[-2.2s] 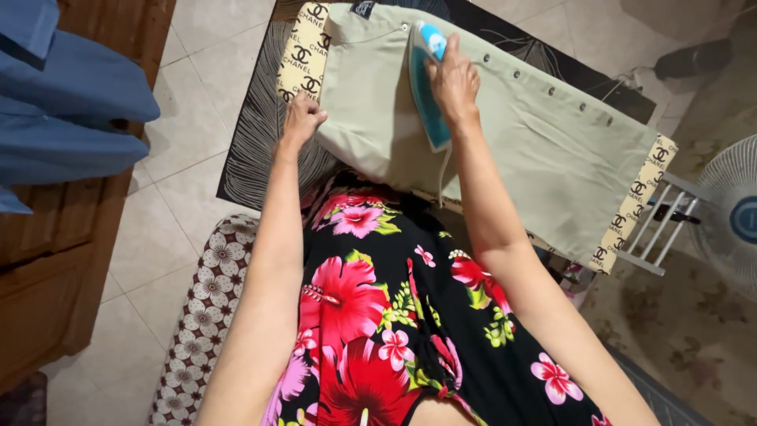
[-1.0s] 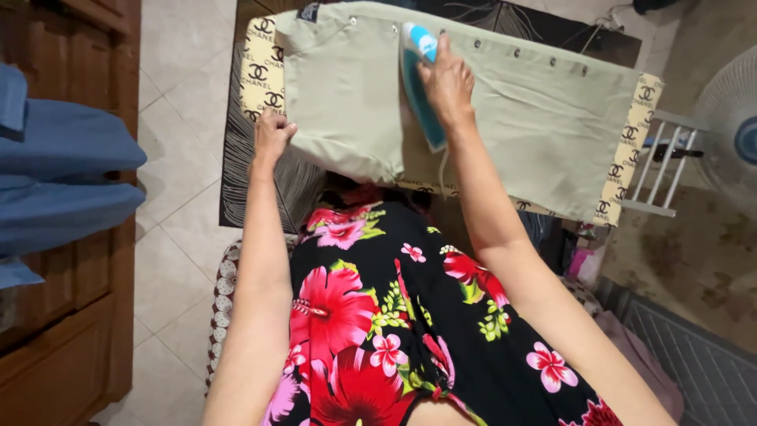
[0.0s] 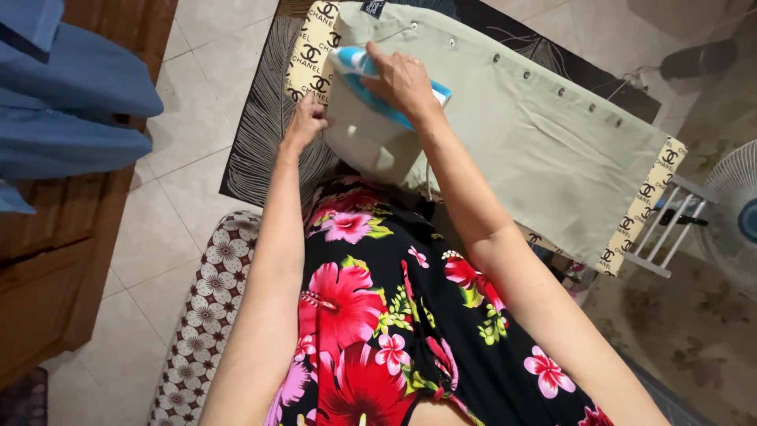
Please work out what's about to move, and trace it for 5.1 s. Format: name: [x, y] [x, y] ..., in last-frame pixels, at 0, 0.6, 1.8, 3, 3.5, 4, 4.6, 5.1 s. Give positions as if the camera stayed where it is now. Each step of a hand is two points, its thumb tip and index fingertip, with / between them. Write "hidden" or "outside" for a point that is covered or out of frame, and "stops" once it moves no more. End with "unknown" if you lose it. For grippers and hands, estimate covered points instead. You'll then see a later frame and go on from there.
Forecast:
blue and white clothes iron: [386, 85] [491, 166] [519, 143] [547, 137] [619, 198] [564, 154] [583, 186] [593, 179]
left hand: [329, 122]/[318, 108] [363, 99]/[369, 74] [395, 121]/[382, 81] [393, 117]/[378, 77] [387, 112]/[377, 74] [384, 113]/[378, 73] [383, 110]/[375, 72] [472, 146]/[466, 108]
right hand: [366, 74]/[370, 50] [480, 156]/[499, 139] [511, 127]/[539, 112] [546, 119]/[577, 106] [634, 183]/[667, 186] [567, 131]/[595, 128] [593, 168]/[622, 162] [595, 159]/[619, 152]

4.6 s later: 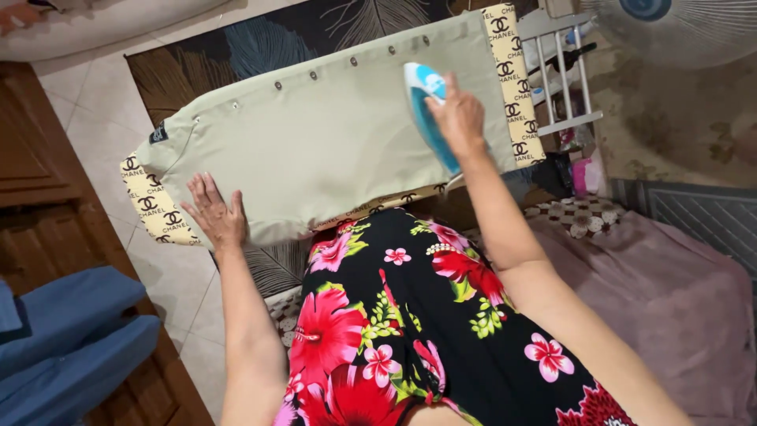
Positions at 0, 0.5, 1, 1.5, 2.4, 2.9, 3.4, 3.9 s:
blue and white clothes iron: [438, 118] [444, 104] [482, 76] [405, 87] [355, 205] [479, 168] [411, 177] [509, 118]
left hand: [239, 192]/[205, 174] [324, 162]/[293, 140] [323, 163]/[295, 140] [323, 161]/[291, 143] [235, 207]/[202, 216] [238, 205]/[207, 212] [239, 207]/[207, 215] [244, 201]/[212, 196]
right hand: [431, 98]/[449, 74] [428, 90]/[445, 66] [479, 55]/[501, 25] [384, 76]/[391, 63] [341, 223]/[329, 208] [473, 182]/[464, 162] [393, 191]/[386, 172] [502, 100]/[523, 82]

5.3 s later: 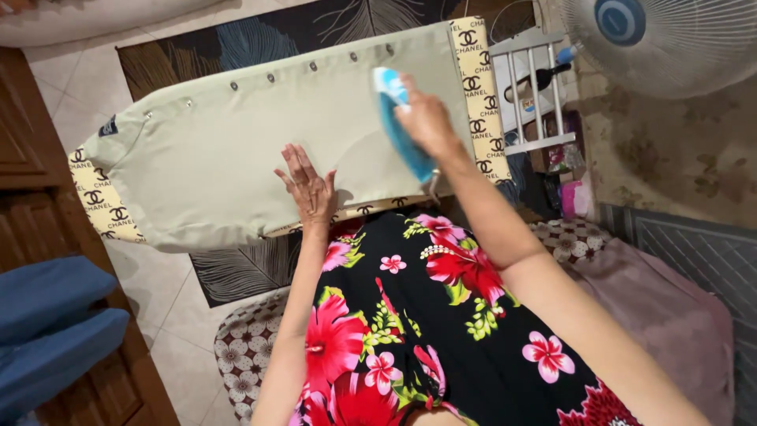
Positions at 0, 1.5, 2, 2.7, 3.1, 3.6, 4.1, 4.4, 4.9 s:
blue and white clothes iron: [407, 121] [393, 104] [405, 99] [454, 81] [460, 94] [391, 99] [366, 112] [383, 119] [343, 142]
left hand: [337, 167]/[299, 148] [329, 164]/[304, 142] [334, 166]/[307, 144] [337, 169]/[309, 146] [338, 165]/[310, 144] [338, 169]/[310, 147] [351, 178]/[324, 152] [258, 187]/[224, 173] [265, 197]/[228, 182]
right hand: [409, 106]/[405, 69] [379, 84]/[378, 54] [402, 80]/[392, 46] [456, 61]/[461, 29] [462, 77]/[464, 44] [389, 80]/[386, 47] [362, 96]/[357, 64] [380, 105]/[378, 71] [339, 131]/[331, 97]

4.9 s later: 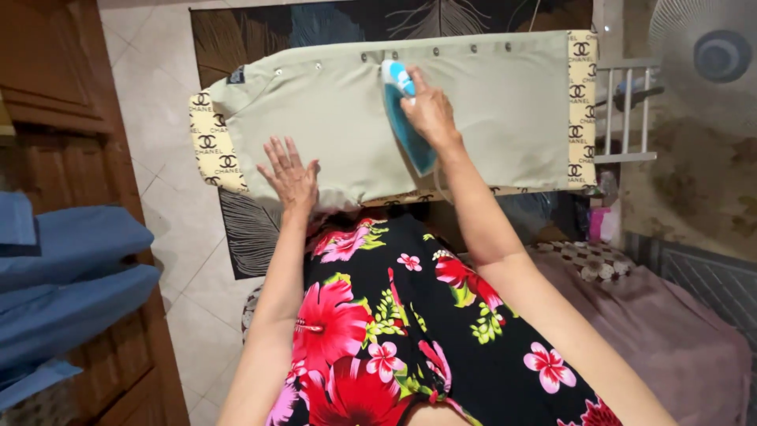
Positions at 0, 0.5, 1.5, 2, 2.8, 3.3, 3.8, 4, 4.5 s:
blue and white clothes iron: [410, 115] [344, 145] [436, 133] [511, 129] [544, 97] [469, 149] [566, 156] [504, 152] [557, 84]
left hand: [317, 160]/[286, 138] [269, 154]/[258, 134] [293, 144]/[269, 124] [294, 140]/[269, 119] [291, 144]/[267, 121] [295, 142]/[271, 121] stops
right hand: [410, 103]/[408, 68] [328, 142]/[315, 111] [424, 123]/[422, 113] [507, 116]/[516, 87] [552, 80]/[568, 48] [453, 147]/[450, 123] [561, 138]/[582, 113] [494, 137]/[504, 116] [566, 64]/[588, 35]

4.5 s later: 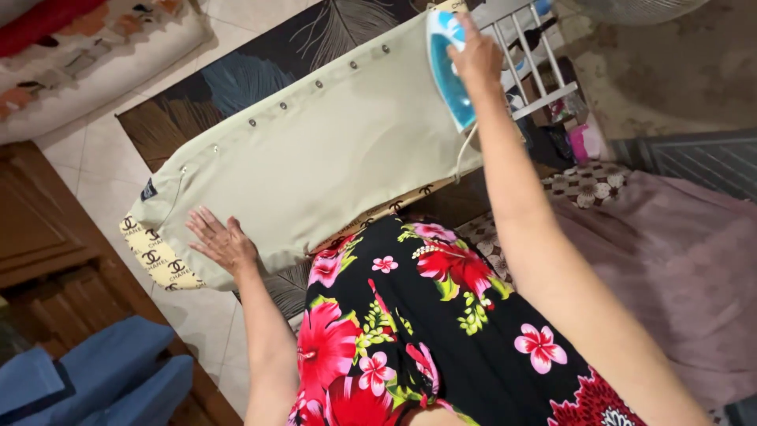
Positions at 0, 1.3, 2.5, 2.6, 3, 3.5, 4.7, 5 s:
blue and white clothes iron: [453, 69] [324, 161] [451, 122] [445, 106] [430, 89] [437, 107] outside [500, 66]
left hand: [232, 218]/[201, 209] [244, 208]/[214, 199] [325, 177]/[293, 156] [327, 181]/[300, 159] [328, 182]/[298, 162] [328, 182]/[298, 165] [335, 189]/[310, 173] [306, 205]/[280, 189]
right hand: [453, 48]/[459, 13] [307, 160]/[288, 133] [448, 107]/[449, 75] [439, 91]/[439, 61] [428, 69]/[427, 35] [422, 100]/[415, 73] [734, 65]/[732, 64] [483, 78]/[472, 52]

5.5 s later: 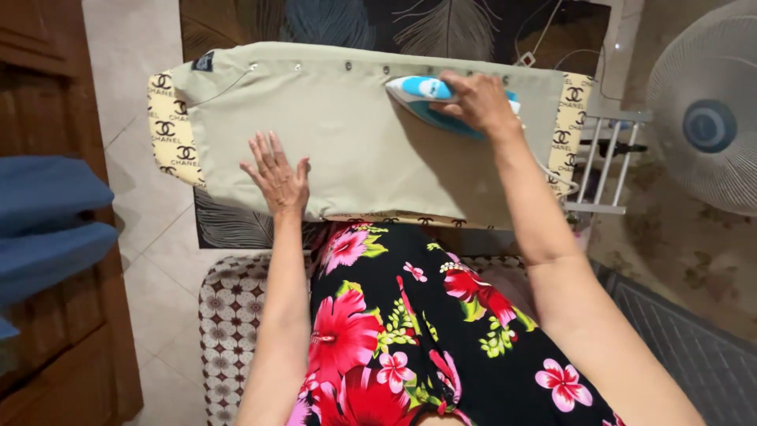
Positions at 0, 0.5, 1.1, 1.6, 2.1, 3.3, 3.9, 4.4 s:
blue and white clothes iron: [452, 102] [366, 95] [370, 97] [518, 117] [345, 106] [367, 130] [287, 154] [347, 198]
left hand: [308, 156]/[270, 134] [310, 155]/[269, 134] [311, 156]/[271, 136] [313, 155]/[272, 136] [312, 157]/[273, 139] [233, 160]/[219, 134] [228, 160]/[228, 146] [255, 169]/[225, 139]
right hand: [437, 106]/[443, 81] [349, 95]/[346, 66] [354, 103]/[349, 68] [504, 112]/[510, 91] [329, 105]/[324, 76] [359, 118]/[367, 95] [265, 151]/[255, 135] [334, 206]/[327, 183]

